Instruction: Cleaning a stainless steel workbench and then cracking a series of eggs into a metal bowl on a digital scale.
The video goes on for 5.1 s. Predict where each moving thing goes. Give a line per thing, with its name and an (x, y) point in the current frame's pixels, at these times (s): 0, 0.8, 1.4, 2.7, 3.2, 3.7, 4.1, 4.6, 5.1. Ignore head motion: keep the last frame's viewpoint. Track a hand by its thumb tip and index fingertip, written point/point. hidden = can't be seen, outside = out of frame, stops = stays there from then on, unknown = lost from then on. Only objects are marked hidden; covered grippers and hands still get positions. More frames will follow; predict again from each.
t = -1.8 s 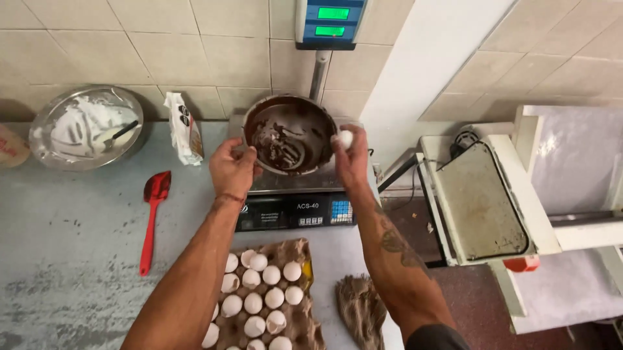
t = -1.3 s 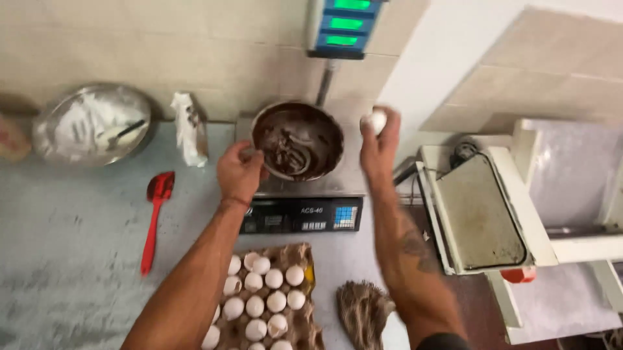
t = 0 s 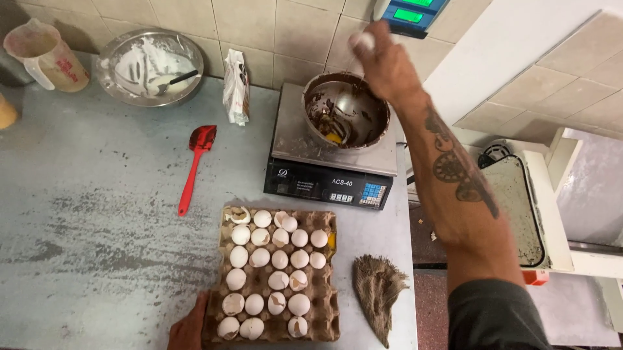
white egg: (363, 43) (270, 263) (268, 268) stops
white egg: (262, 219) (262, 219) (262, 219) (262, 219) (262, 219) (262, 219) (262, 219) (271, 210) (269, 208)
white egg: (318, 238) (318, 238) (318, 238) (318, 238) (318, 238) (328, 215) stops
cardboard egg tray: (275, 275) (288, 260) stops
left hand: (235, 341)/(202, 290) (234, 331)/(218, 276) (233, 330)/(222, 277) (231, 328)/(223, 281) stops
right hand: (354, 41)/(366, 38) (263, 282)/(261, 250) (298, 217)/(278, 213) (316, 252)/(304, 243) (329, 259)/(326, 244) (334, 212)/(329, 198) (333, 218)/(322, 203) (279, 219)/(271, 200) (279, 214)/(269, 190)

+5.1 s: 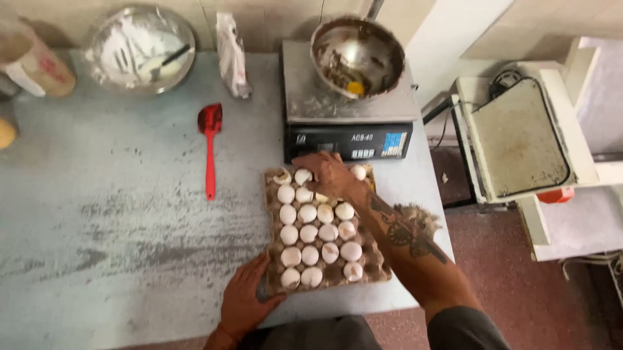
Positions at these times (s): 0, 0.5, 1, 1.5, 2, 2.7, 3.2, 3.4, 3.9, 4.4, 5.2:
white egg: (303, 177) (341, 158) (431, 74) (428, 58) (371, 51) (369, 39) (369, 63) (396, 32) (356, 184) (302, 178) (306, 184)
chocolate-smeared metal bowl: (357, 58) (357, 58) (357, 58) (361, 67) (363, 76) stops
left hand: (286, 296)/(268, 257) (268, 289)/(254, 250) (318, 70)/(302, 68) (320, 76)/(310, 73) (304, 95)/(296, 95) (236, 216)/(222, 199) (242, 214)/(232, 204) (244, 213)/(235, 202) (244, 218)/(240, 205) (246, 228)/(243, 214) (304, 297)/(293, 251)
right hand: (308, 183)/(293, 161) (333, 167)/(334, 146) (421, 70)/(431, 61) (420, 59)/(432, 41) (365, 64)/(365, 40) (362, 35)/(372, 33) (367, 63)/(372, 57) (399, 27)/(398, 25) (346, 188)/(340, 180) (303, 184)/(305, 173) (306, 272)/(308, 251)

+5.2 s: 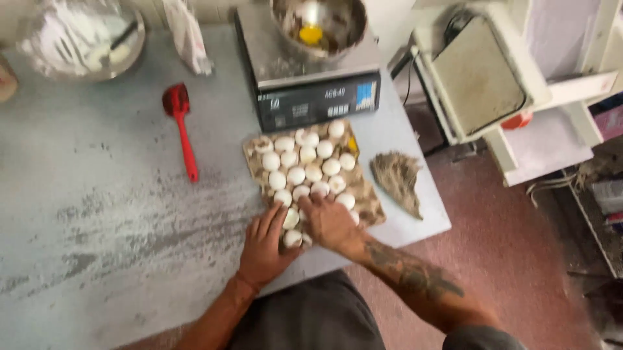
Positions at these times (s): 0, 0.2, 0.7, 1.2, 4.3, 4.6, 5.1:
white egg: (304, 214) (307, 213) (322, 179) (373, 8) (358, 88) (361, 139) (354, 176)
left hand: (307, 247)/(287, 207) (304, 248)/(287, 210) (294, 247)/(272, 208) (283, 33)/(269, 34) (224, 267)/(207, 258) (229, 266)/(219, 259) (233, 269)/(224, 260)
right hand: (303, 225)/(301, 206) (303, 222)/(310, 202) (322, 183)/(313, 171) (360, 7)/outside (358, 101)/(347, 74) (357, 151)/(355, 131) (354, 190)/(349, 181)

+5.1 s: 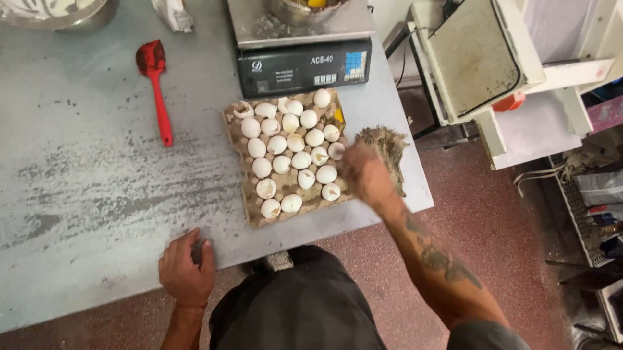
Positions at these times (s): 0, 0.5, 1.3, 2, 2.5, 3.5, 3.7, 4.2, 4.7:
white egg: (322, 98) (322, 98) (322, 98) (322, 98) (322, 98) hidden hidden (328, 117) (327, 119)
left hand: (207, 241)/(199, 232) (208, 240)/(202, 232) (207, 239)/(201, 230) (266, 154)/(256, 140) (263, 137)/(250, 128) (241, 155)/(233, 153) (245, 161)/(240, 159) (248, 169)/(244, 165) (247, 170)/(244, 166)
right hand: (335, 166)/(332, 156) (311, 185)/(310, 169) (285, 174)/(276, 159) (306, 136)/(310, 117) (289, 137)/(290, 123) (316, 129)/(308, 105) (309, 126)/(303, 106) (326, 150)/(320, 134) (339, 147)/(333, 140)

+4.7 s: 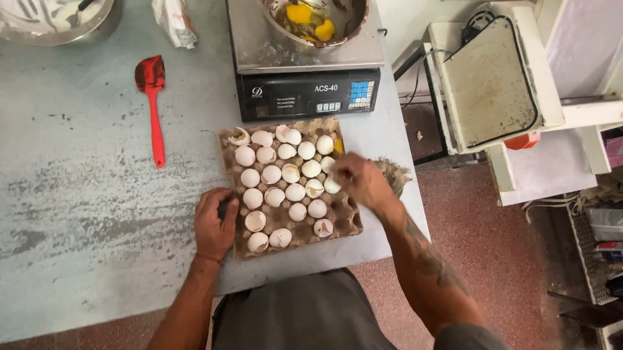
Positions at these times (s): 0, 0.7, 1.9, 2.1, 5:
right hand: (334, 177)/(328, 169) (318, 176)/(316, 159) (378, 185)/(374, 179) (377, 186)/(375, 178) unknown

